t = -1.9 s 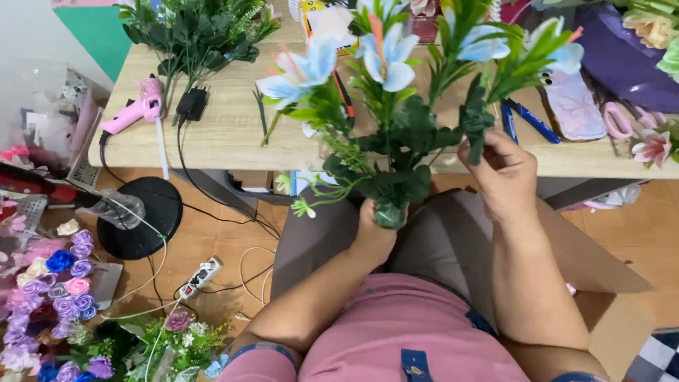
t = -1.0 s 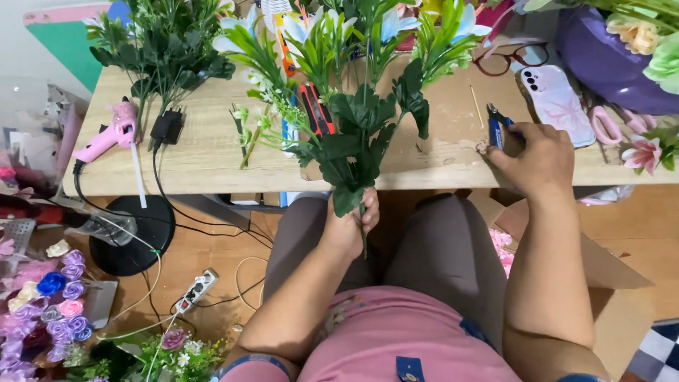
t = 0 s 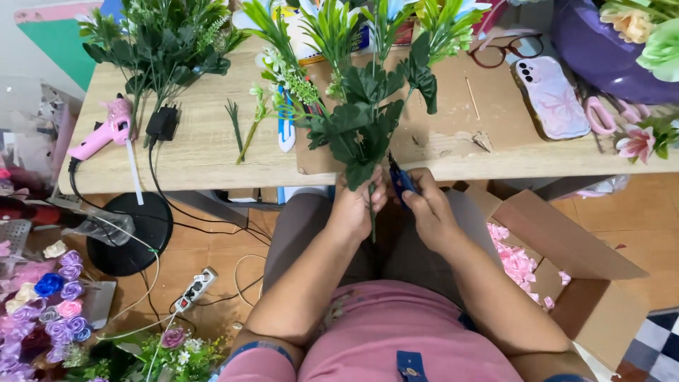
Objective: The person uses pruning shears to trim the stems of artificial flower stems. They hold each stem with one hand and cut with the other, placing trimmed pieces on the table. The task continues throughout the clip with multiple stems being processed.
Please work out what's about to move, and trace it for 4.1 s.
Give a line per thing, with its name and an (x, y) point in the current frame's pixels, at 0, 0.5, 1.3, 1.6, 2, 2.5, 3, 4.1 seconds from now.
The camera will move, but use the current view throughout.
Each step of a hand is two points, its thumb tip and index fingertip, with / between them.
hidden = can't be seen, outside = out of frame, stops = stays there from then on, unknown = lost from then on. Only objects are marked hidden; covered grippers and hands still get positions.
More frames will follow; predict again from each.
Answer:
bunch of artificial blue lilies: (355, 101) (358, 99) (359, 100) (358, 102) (361, 104) (357, 115) (373, 115) (371, 107)
left hand: (383, 163)/(375, 176) (387, 161)/(379, 171) (389, 163)/(379, 170) (388, 161)/(380, 175) (390, 161)/(383, 174) (386, 165)/(381, 186) (394, 169)/(392, 171) (398, 158)/(391, 171)
right hand: (407, 191)/(402, 183) (404, 190)/(395, 186) (403, 193)/(396, 167) (397, 188)/(386, 178) (402, 184)/(387, 180) (404, 187)/(395, 182) (408, 183)/(402, 198) (411, 176)/(392, 184)

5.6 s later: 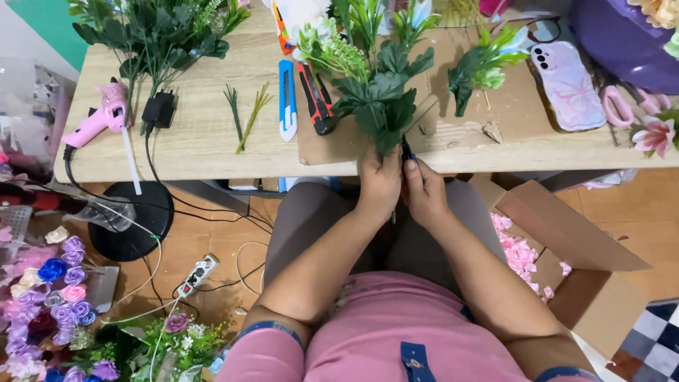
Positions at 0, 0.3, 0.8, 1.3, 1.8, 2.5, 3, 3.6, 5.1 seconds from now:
bunch of artificial blue lilies: (373, 83) (376, 77) (360, 78) (356, 79) (365, 80) (381, 93) (410, 103) (371, 86) (381, 96)
blue-handled cutters: (408, 157) (407, 147) (451, 128) (456, 166) (445, 127) (498, 147) (491, 131) (534, 125) (471, 151)
lily sprig with small white buds: (472, 74) (463, 75) (525, 103) (507, 112) (515, 101) (468, 94) stops
left hand: (390, 136)/(397, 154) (390, 129)/(397, 149) (377, 131)/(391, 145) (392, 132)/(395, 168) (400, 138)/(404, 178) (398, 151)/(401, 202) (420, 184)/(412, 213) (398, 178)/(395, 212) (399, 175)/(399, 198)
right hand: (413, 159)/(404, 184) (410, 150)/(405, 183) (442, 133)/(452, 140) (443, 180)/(441, 160) (462, 133)/(455, 116) (458, 147)/(476, 139) (441, 141)/(463, 130) (472, 128)/(500, 119) (420, 161)/(444, 148)

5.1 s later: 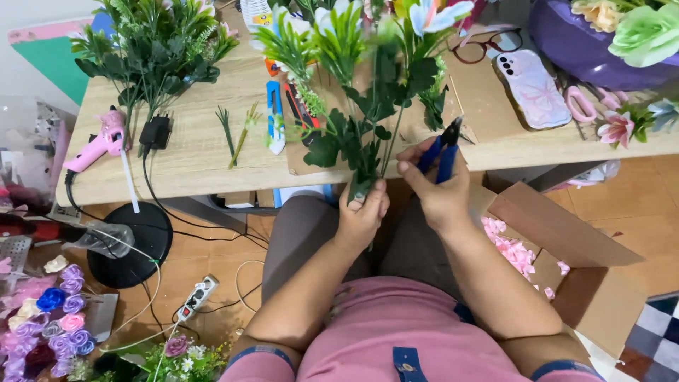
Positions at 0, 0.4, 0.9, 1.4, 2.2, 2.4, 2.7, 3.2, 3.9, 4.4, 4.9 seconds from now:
bunch of artificial blue lilies: (359, 106) (344, 99) (330, 90) (337, 92) (336, 93) (337, 93) (339, 90) (341, 88) (326, 85) (334, 94) (333, 97)
blue-handled cutters: (443, 151) (448, 142) (399, 176) (383, 181) (381, 181) (381, 179) (380, 171) (379, 168) (410, 137) (418, 160) (386, 177)
blue lily sprig with dark leaves: (419, 74) (463, 92) (408, 58) (414, 65) (405, 59) (404, 60) (410, 68) (409, 82) (462, 80) (479, 87) (479, 87)
blue lily sprig with long stem: hidden hidden hidden hidden hidden hidden hidden hidden (354, 66) (395, 59) (387, 62)
left hand: (380, 178)/(382, 199) (379, 173)/(383, 188) (359, 157)/(362, 170) (367, 157)/(368, 171) (365, 155)/(366, 167) (366, 153)/(367, 164) (372, 154)/(371, 163) (368, 147)/(368, 150) (362, 149)/(362, 157) (356, 156)/(378, 176) (354, 155)/(378, 192)
right hand: (398, 163)/(419, 149) (400, 156)/(419, 145) (400, 180)/(382, 179) (392, 178)/(372, 186) (389, 174)/(373, 192) (390, 172)/(375, 192) (388, 171)/(381, 192) (381, 170)/(375, 195) (404, 154)/(419, 146) (406, 163)/(407, 180) (379, 180)/(371, 170)

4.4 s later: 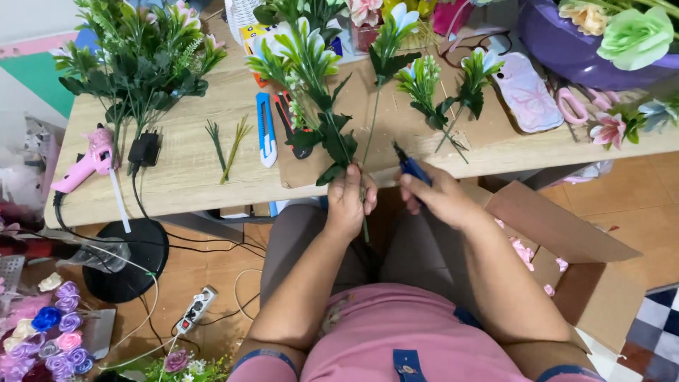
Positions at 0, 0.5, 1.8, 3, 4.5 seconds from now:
bunch of artificial blue lilies: (324, 106) (323, 110) (333, 109) (328, 103) (393, 116)
blue-handled cutters: (412, 170) (380, 187) (384, 179) (409, 164) (455, 146)
blue lily sprig with long stem: (384, 69) (376, 76) (395, 80) (388, 124) (388, 124)
left hand: (349, 167)/(372, 186) (347, 167)/(372, 203) (363, 164)/(367, 177) (342, 165)/(356, 161) (365, 184)/(377, 199)
right hand: (400, 173)/(401, 189) (373, 191)/(365, 180) (376, 173)/(377, 198) (392, 174)/(395, 174) (399, 147)/(417, 145)

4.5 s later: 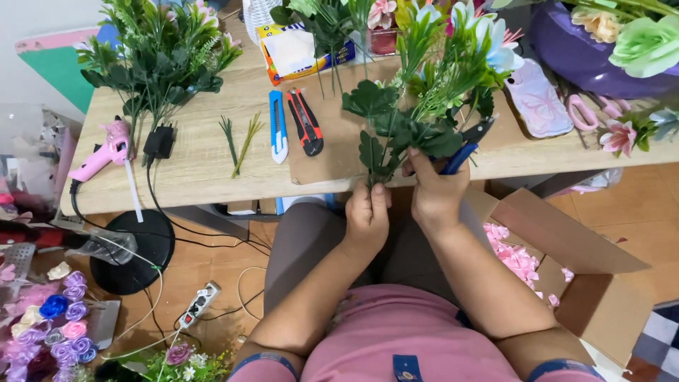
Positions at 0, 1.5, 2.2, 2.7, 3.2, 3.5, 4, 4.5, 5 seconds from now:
bunch of artificial blue lilies: (403, 117) (363, 104) (360, 98) (361, 104) (371, 107) (368, 107) (369, 104) (360, 103) (356, 108)
blue-handled cutters: (464, 149) (412, 174) (387, 184) (386, 182) (387, 180) (380, 171) (383, 177) (390, 166) (390, 166)
left hand: (374, 182)/(384, 198) (374, 167)/(360, 161) (372, 166)/(360, 160) stops
right hand: (408, 148)/(427, 146) (390, 187)/(396, 175) (379, 189)/(375, 187) (377, 186)/(380, 204) (380, 179)/(377, 203) (381, 175)/(368, 195) (385, 164)/(379, 192) (381, 159)/(384, 182) (379, 162)/(383, 185)

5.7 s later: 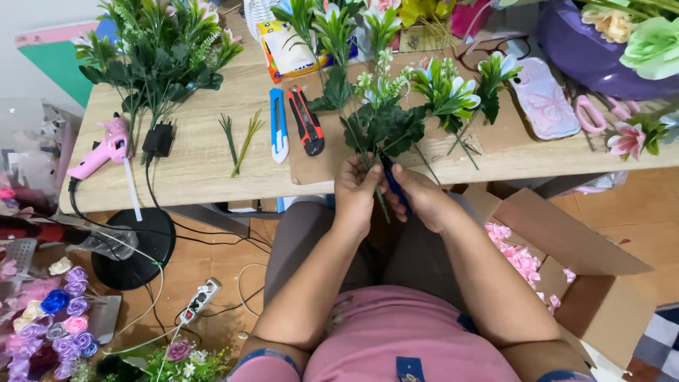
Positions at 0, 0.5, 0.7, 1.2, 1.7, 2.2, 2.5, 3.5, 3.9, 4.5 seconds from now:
bunch of artificial blue lilies: (373, 111) (375, 112) (378, 110) (374, 111) (375, 108) (358, 103) (309, 103) (378, 104) (391, 112) (414, 121)
blue-handled cutters: (394, 180) (403, 178) (402, 180) (421, 149) (421, 142) (425, 142) (459, 98) (437, 139) (433, 152) (495, 133)
blue lily sprig with green leaves: (430, 111) (433, 116) (435, 113) (429, 114) (424, 99) (468, 71) (479, 20) hidden hidden hidden
left hand: (377, 164)/(372, 159) (382, 164)/(374, 159) (381, 163)/(376, 159) (383, 167)/(376, 160) (386, 174)/(379, 167) (382, 172)/(375, 166) (356, 173)/(349, 167) (372, 180)/(380, 186) (378, 187)/(382, 191) (399, 209)/(404, 206)
right hand: (393, 160)/(387, 189) (390, 175)/(390, 189) (390, 186)/(384, 187) (394, 154)/(400, 141) (393, 154)/(407, 139) (398, 147)/(413, 133) (444, 117)/(449, 94) (406, 142)/(417, 132) (397, 164)/(414, 150) (456, 127)/(475, 130)

